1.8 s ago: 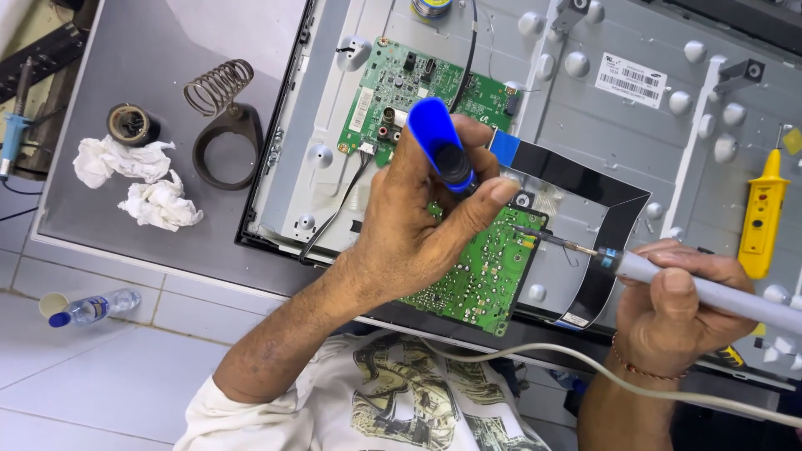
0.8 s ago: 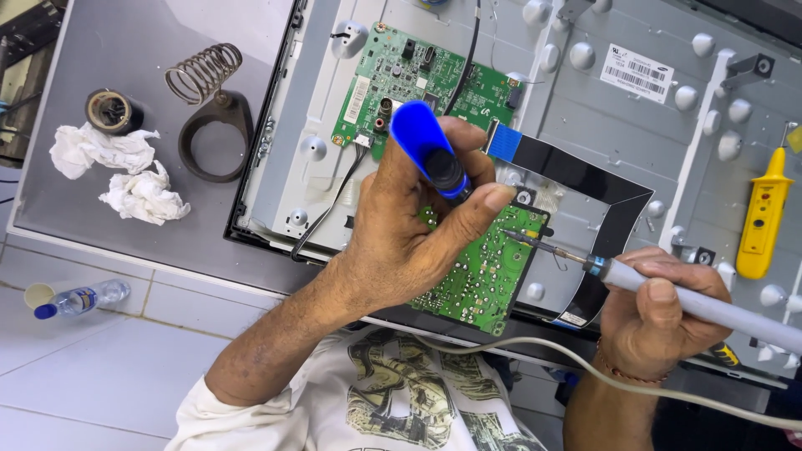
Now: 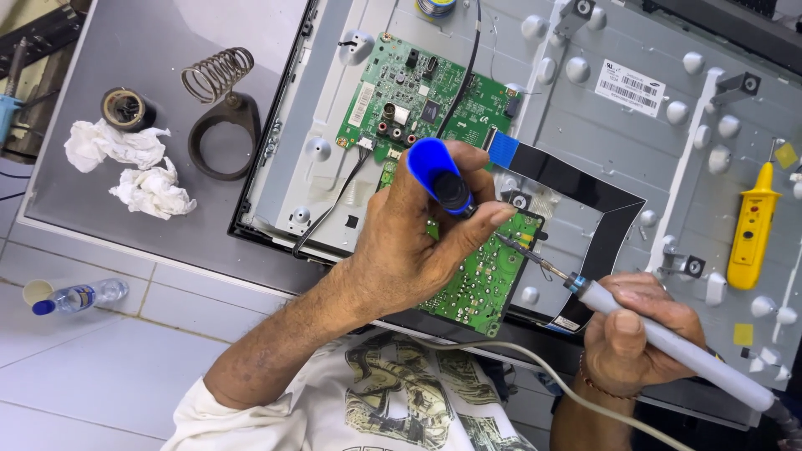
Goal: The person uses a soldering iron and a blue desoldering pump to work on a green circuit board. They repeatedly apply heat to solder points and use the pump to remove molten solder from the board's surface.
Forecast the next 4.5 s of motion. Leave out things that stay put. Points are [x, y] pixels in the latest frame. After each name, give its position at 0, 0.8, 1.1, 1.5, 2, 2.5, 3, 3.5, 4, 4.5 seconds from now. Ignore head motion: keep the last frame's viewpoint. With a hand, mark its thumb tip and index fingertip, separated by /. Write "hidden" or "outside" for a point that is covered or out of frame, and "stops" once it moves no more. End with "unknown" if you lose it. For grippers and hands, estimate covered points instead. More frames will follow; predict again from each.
blue desoldering pump: [446, 183] [453, 193] [452, 191] [448, 186] [452, 189] [450, 190] [452, 191] [451, 192] [450, 192] [399, 170]
gray soldering iron: [637, 322] [633, 327] [633, 326] [630, 323] [627, 328] [628, 330] [623, 331] [615, 336] [622, 335] [626, 328]
left hand: [497, 215]/[477, 163] [504, 229]/[482, 167] [501, 228]/[478, 169] [498, 222]/[476, 164] [498, 227]/[477, 165] [497, 228]/[475, 168] [497, 228]/[478, 168] [495, 228]/[474, 167] [496, 230]/[474, 165] [458, 208]/[439, 153]
right hand: [624, 311]/[629, 304] [621, 312]/[625, 308] [620, 310]/[627, 306] [618, 308]/[624, 304] [617, 315]/[623, 309] [615, 319]/[620, 311] [610, 318]/[615, 311] [605, 328]/[611, 317] [610, 322]/[615, 314] [614, 316]/[619, 309]

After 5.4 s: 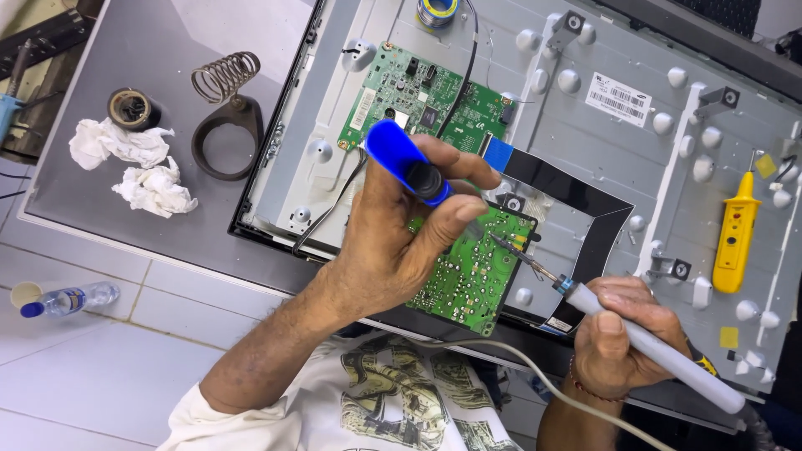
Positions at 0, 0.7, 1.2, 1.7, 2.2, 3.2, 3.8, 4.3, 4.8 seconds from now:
blue desoldering pump: [420, 175] [415, 192] [414, 190] [410, 193] [349, 196] [402, 199] [398, 171] [328, 141] [276, 120]
gray soldering iron: [619, 326] [618, 324] [618, 324] [618, 326] [619, 329] [645, 302] [644, 299] [650, 279] [647, 282]
left hand: [467, 206]/[452, 160] [459, 211]/[443, 173] [455, 208]/[438, 175] [447, 201]/[437, 175] [384, 199]/[366, 168] [447, 219]/[433, 181] [441, 194]/[433, 155] [273, 107]/[374, 162] [273, 117]/[323, 55]
right hand: [608, 314]/[613, 307] [609, 312]/[613, 306] [606, 312]/[612, 309] [606, 314]/[613, 308] [609, 318]/[617, 312] [628, 291]/[633, 282] [624, 284]/[629, 278] [633, 270]/[632, 263] [629, 273]/[628, 265]

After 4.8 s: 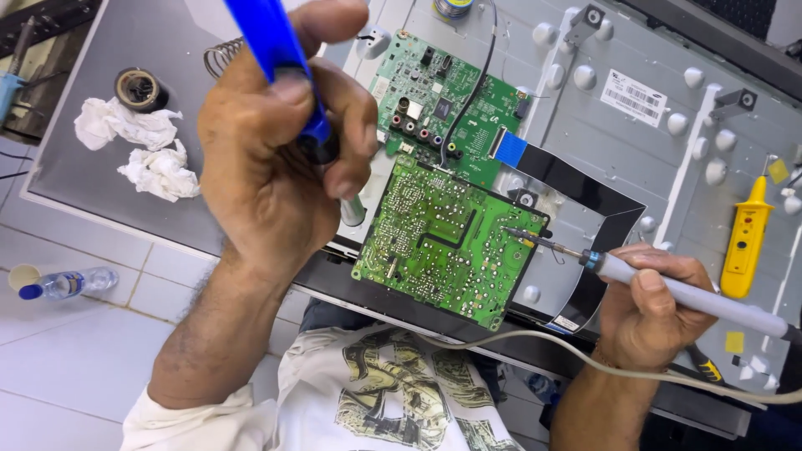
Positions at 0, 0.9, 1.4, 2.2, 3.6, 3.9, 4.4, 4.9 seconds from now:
blue desoldering pump: [301, 100] [427, 144] [448, 156] [322, 159] [412, 160] [414, 162] [434, 155] [432, 152]
gray soldering iron: [659, 284] [662, 288] [660, 288] [667, 300] [653, 291] [654, 291] [651, 293] [644, 308]
left hand: [297, 97]/[352, 34] [474, 173]/[454, 124] [492, 181]/[472, 138] [360, 161]/[340, 130] [457, 183]/[443, 143] [458, 183]/[444, 143] [478, 177]/[462, 139] [478, 178]/[461, 137]
right hand: [640, 275]/[640, 266] [642, 274]/[646, 266] [641, 275]/[646, 267] [653, 289]/[654, 282] [638, 276]/[641, 270] [640, 277]/[641, 271] [638, 278]/[641, 272] [632, 295]/[637, 288]

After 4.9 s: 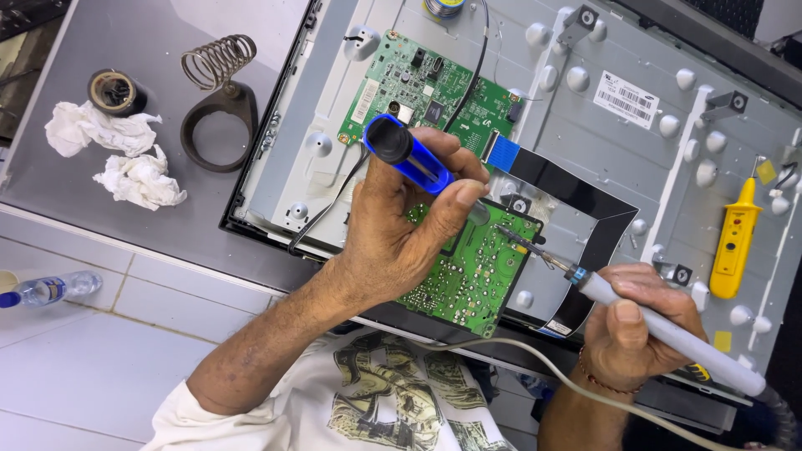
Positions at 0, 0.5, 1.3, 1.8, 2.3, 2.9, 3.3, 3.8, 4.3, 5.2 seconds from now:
gray soldering iron: [637, 314] [639, 317] [633, 323] [614, 344] [624, 329] [624, 331] [622, 333] [625, 324] [620, 331] [611, 342]
right hand: [624, 302]/[630, 294] [626, 305]/[631, 297] [620, 310]/[626, 299] [597, 328]/[607, 315] [609, 317]/[615, 310] [611, 319]/[615, 312] [609, 323]/[614, 313] [614, 312]/[619, 306] [606, 322]/[612, 313] [594, 330]/[604, 319]

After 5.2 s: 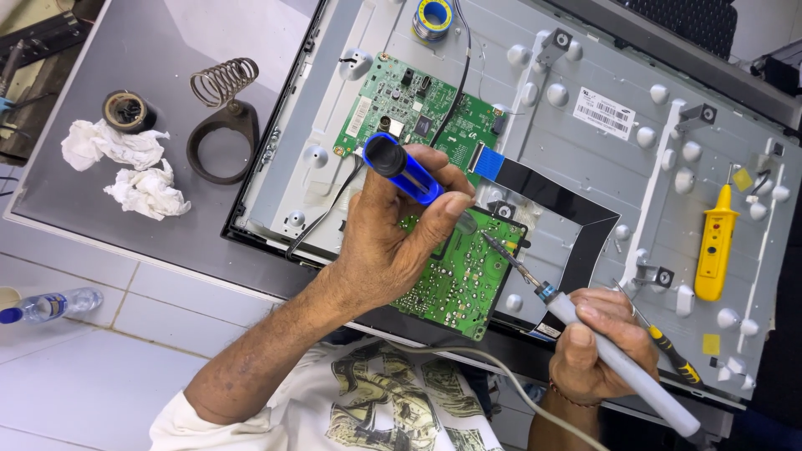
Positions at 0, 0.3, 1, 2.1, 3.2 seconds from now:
blue desoldering pump: [412, 178] [405, 175] [329, 167] [418, 173] [430, 176]
gray soldering iron: [595, 340] [579, 357] [573, 359] [584, 347] [591, 340]
left hand: [455, 202]/[438, 163] [451, 200]/[436, 161] [250, 150]/[367, 219] [466, 203]/[451, 166] [475, 195]/[462, 175]
right hand: [579, 327]/[588, 318] [556, 338]/[568, 328] [553, 340]/[562, 331] [569, 332]/[576, 324] [577, 329]/[583, 318]

